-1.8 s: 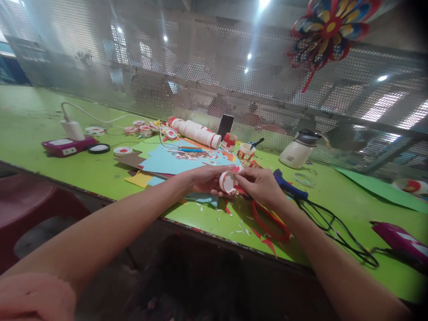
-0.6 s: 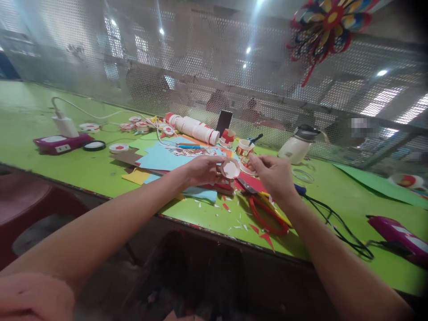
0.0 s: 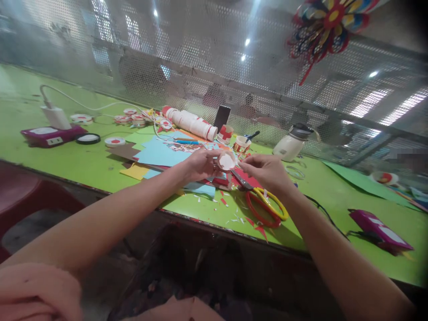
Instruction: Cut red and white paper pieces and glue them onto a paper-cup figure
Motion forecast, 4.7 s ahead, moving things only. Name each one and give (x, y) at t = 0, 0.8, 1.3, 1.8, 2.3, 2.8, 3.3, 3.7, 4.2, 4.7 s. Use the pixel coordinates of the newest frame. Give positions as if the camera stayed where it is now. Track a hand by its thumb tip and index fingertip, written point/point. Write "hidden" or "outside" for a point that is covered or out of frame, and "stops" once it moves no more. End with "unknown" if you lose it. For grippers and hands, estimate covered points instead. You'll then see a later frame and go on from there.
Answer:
small red and white paper-cup figure: (227, 160) (226, 161) (225, 152) (227, 155) (228, 156) (224, 151) (226, 156) (225, 156) (220, 149) (224, 149)
blue hot glue gun: (279, 177) (279, 177) (279, 177) (279, 177) (279, 177) (279, 177) (271, 171) (277, 167) (288, 130) (267, 149)
left hand: (224, 152)/(230, 156) (222, 152)/(230, 155) (219, 144)/(230, 146) (223, 146)/(235, 149) (223, 148)/(231, 150) (219, 144)/(224, 146) (223, 147)/(229, 152) (223, 147)/(227, 152) (219, 139)/(223, 146) (222, 140)/(229, 148)
right hand: (240, 165)/(241, 171) (233, 206)/(231, 208) (240, 166)/(240, 172) (239, 165)/(240, 171) (245, 162)/(246, 171) (264, 196)/(267, 198) (279, 182)/(278, 177) (280, 177)/(282, 174) (288, 143)/(274, 154) (267, 166)/(261, 175)

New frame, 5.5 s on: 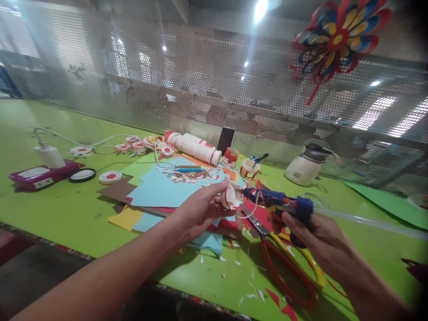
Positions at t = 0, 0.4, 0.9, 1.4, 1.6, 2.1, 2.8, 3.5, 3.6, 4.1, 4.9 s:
blue hot glue gun: (282, 203) (281, 204) (280, 206) (279, 207) (279, 207) (280, 207) (289, 200) (292, 201) (286, 201) (287, 201) (292, 203)
right hand: (281, 217)/(278, 230) (280, 219)/(279, 233) (280, 222)/(280, 234) (281, 223)/(281, 239) (279, 222)/(280, 237) (280, 223)/(281, 239) (285, 212)/(287, 228) (296, 208)/(294, 201) (293, 210)/(291, 203) (256, 205)/(251, 207) (252, 218)/(248, 212)

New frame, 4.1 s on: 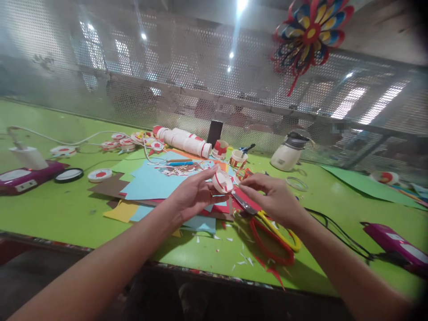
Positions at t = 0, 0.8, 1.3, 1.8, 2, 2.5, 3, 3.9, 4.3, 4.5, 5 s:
small red and white paper-cup figure: (223, 183) (224, 182) (227, 185) (231, 193) (235, 197) stops
left hand: (219, 168)/(224, 174) (219, 170)/(226, 174) (222, 173)/(230, 178) (228, 177)/(239, 188) (232, 182)/(243, 192) (232, 181)/(245, 192) (231, 181)/(242, 197) (234, 184)/(242, 195) stops
right hand: (243, 187)/(239, 190) (240, 198)/(236, 193) (240, 202)/(234, 204) (253, 185)/(253, 187) (244, 189)/(244, 193) (243, 188)/(246, 194) (241, 191)/(242, 196) stops

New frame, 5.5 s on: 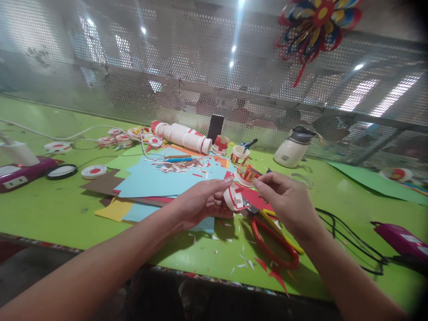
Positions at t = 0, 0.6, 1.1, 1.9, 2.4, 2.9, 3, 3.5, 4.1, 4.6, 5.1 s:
small red and white paper-cup figure: (235, 198) (236, 201) (236, 202) (235, 201) (234, 198) (232, 197) (233, 196) (233, 195) (234, 192) stops
left hand: (232, 181)/(241, 194) (234, 182)/(242, 197) (238, 184)/(241, 198) (236, 183)/(242, 198) (233, 181)/(242, 194) (232, 179)/(242, 192) (233, 180)/(242, 191) (236, 185)/(240, 182) (237, 188)/(238, 178) (235, 186)/(233, 174) (230, 177)/(237, 185)
right hand: (254, 183)/(254, 188) (240, 194)/(241, 198) (241, 195)/(243, 203) (240, 194)/(243, 201) (251, 181)/(253, 194) (249, 188)/(247, 197) (250, 188)/(247, 196) (258, 183)/(256, 191) (257, 185)/(255, 192) (250, 190)/(249, 203) (254, 186)/(252, 196)

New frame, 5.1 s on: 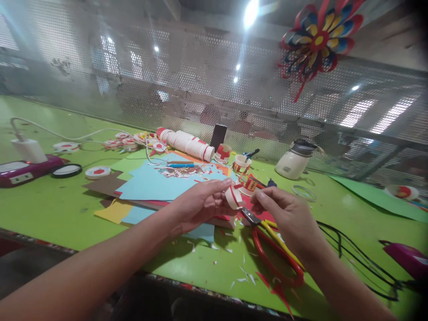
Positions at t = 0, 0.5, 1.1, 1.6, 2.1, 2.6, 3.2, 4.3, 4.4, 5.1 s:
small red and white paper-cup figure: (234, 197) (231, 193) (231, 205) (234, 218) (240, 207) (243, 206) (243, 205) (215, 169) (215, 169) (208, 164)
left hand: (233, 182)/(240, 191) (227, 178)/(235, 196) (233, 186)/(240, 211) (240, 199)/(240, 224) (234, 190)/(248, 201) (235, 197)/(251, 204) (236, 196)/(253, 201) (208, 163)/(215, 164) (207, 162)/(216, 164) (201, 157)/(207, 159)
right hand: (256, 193)/(254, 204) (256, 194)/(253, 202) (256, 192)/(252, 199) (242, 210)/(243, 219) (255, 212)/(256, 222) (259, 214)/(264, 227) (251, 206)/(255, 217) (254, 190)/(255, 197) (254, 190)/(254, 197) (260, 185)/(259, 193)

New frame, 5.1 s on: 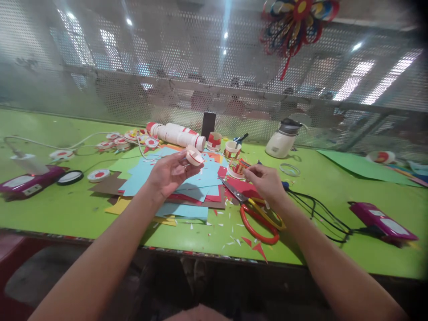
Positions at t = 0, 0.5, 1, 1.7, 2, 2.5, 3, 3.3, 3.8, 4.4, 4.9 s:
small red and white paper-cup figure: (195, 158) (199, 160) (194, 154) (193, 156) (187, 152) (196, 162) (211, 178) (213, 182) (211, 181) (210, 178) (216, 185)
left hand: (187, 153)/(193, 153) (191, 155)/(198, 156) (185, 151)/(193, 153) (185, 153)/(191, 152) (177, 147)/(182, 149) (189, 155)/(196, 156) (205, 170)/(215, 170) (209, 176)/(220, 174) (208, 174)/(217, 173) (204, 171)/(219, 173) (212, 176)/(220, 180)
right hand: (244, 170)/(244, 176) (238, 176)/(240, 181) (223, 191)/(224, 195) (224, 182)/(223, 187) (225, 181)/(225, 188) (225, 185)/(224, 192) (226, 179)/(225, 184) (218, 185)/(215, 187) (219, 182)/(218, 191) (230, 173)/(229, 174) (224, 179)/(223, 183)

